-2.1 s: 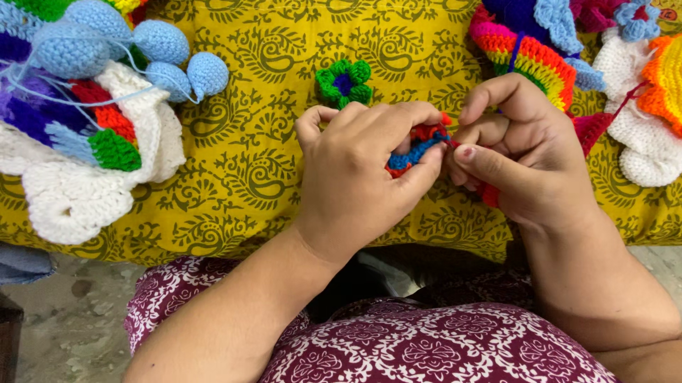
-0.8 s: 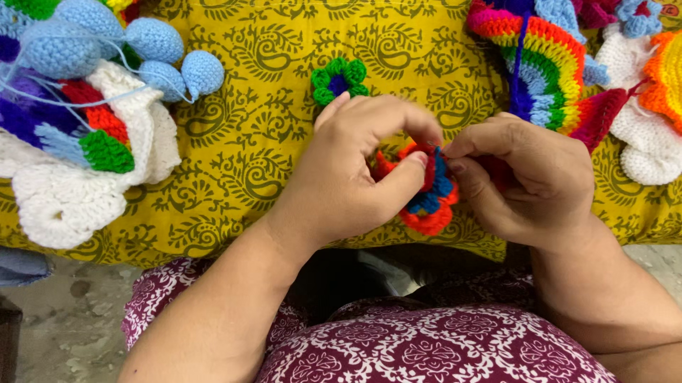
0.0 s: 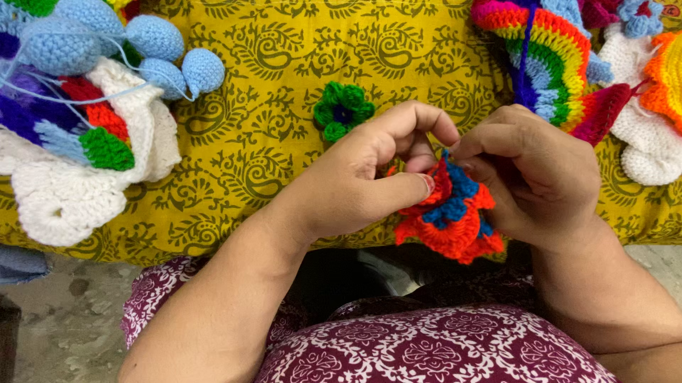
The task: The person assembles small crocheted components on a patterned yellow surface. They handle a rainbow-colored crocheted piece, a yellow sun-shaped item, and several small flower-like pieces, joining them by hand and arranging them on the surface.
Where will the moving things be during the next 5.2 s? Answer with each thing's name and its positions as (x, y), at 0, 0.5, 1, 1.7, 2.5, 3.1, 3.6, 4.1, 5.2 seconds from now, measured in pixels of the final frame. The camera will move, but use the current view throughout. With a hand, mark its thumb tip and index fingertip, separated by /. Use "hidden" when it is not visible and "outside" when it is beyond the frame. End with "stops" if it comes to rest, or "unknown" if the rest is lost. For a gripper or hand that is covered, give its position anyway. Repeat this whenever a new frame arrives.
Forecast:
orange and blue crocheted flower: (448, 211) (399, 144) (410, 155) (415, 163) (418, 163) (426, 146) (405, 115) (419, 154) (422, 169)
left hand: (427, 190)/(451, 150) (416, 154)/(405, 124) (421, 169)/(414, 141) (422, 154)/(425, 133) (421, 151)/(419, 156) (444, 164)/(445, 145) (412, 143)/(442, 129) (410, 133)/(421, 123) (406, 145)/(396, 128)
right hand: (461, 150)/(467, 146) (454, 140)/(462, 131) (452, 148)/(457, 138) (449, 147)/(457, 140) (453, 146)/(463, 140) (456, 145)/(464, 137) (444, 148)/(451, 140) (436, 153)/(441, 147) (446, 166)/(443, 156)

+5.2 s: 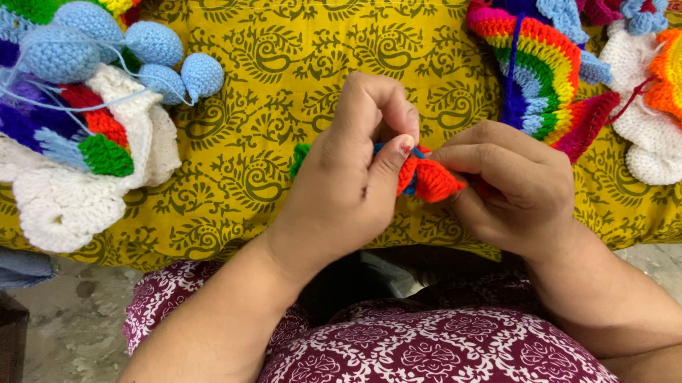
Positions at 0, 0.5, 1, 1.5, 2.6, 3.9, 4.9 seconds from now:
orange and blue crocheted flower: (418, 172) (406, 175) (405, 146) (417, 146) (409, 166) (436, 113) (392, 187)
left hand: (401, 148)/(390, 131) (406, 133)/(395, 131) (417, 135)/(404, 98) (429, 169)/(424, 162) (400, 130)/(379, 76) (404, 128)/(414, 103) (405, 111)/(406, 134)
right hand: (443, 168)/(439, 158) (451, 164)/(459, 160) (454, 147)/(460, 135) (462, 136)/(469, 130) (464, 137)/(470, 133) (459, 137)/(470, 131) (452, 152)/(460, 147)

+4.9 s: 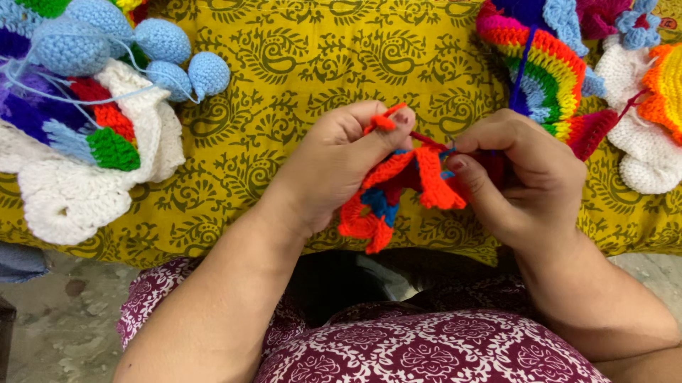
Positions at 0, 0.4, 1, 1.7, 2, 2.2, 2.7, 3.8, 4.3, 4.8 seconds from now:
orange and blue crocheted flower: (396, 189) (408, 198) (396, 198) (410, 154) (394, 161) (398, 158) (400, 142) (400, 159) (402, 136) (400, 123)
left hand: (411, 116)/(411, 138) (408, 117)/(427, 108) (396, 156)/(399, 155) (386, 159)/(406, 146) (378, 153)/(413, 139) (446, 180)/(416, 135) (410, 148)/(436, 125) (415, 162)/(407, 150) (414, 146)/(413, 128) (437, 164)/(439, 139)
right hand: (455, 156)/(463, 152) (447, 169)/(456, 163) (452, 156)/(468, 153) (449, 155)/(458, 150) (440, 155)/(447, 149) (446, 154)/(456, 148) (439, 148)/(451, 142) (439, 150)/(449, 146) (449, 151)/(459, 144) (461, 149)/(468, 137)

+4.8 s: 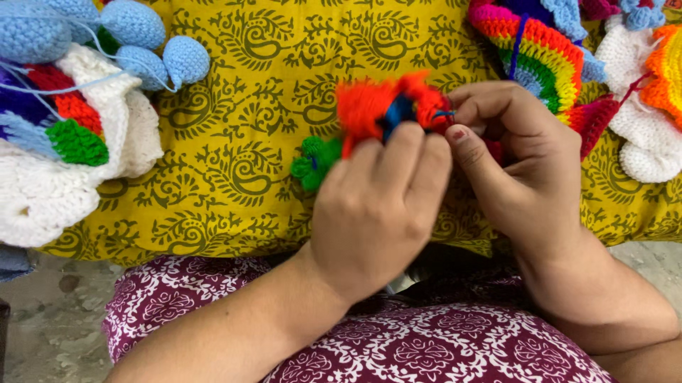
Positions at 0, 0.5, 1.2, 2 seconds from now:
orange and blue crocheted flower: (394, 111) (409, 107) (399, 142) (388, 145)
small green crocheted flower: (317, 162) (341, 44) (353, 99) (360, 89)
left hand: (434, 153)/(436, 127) (413, 116)/(403, 94) (389, 117)/(408, 108) (407, 143)/(392, 131)
right hand: (459, 137)/(466, 125) (460, 131)/(465, 120) (436, 146)/(445, 136) (436, 143)/(446, 137)

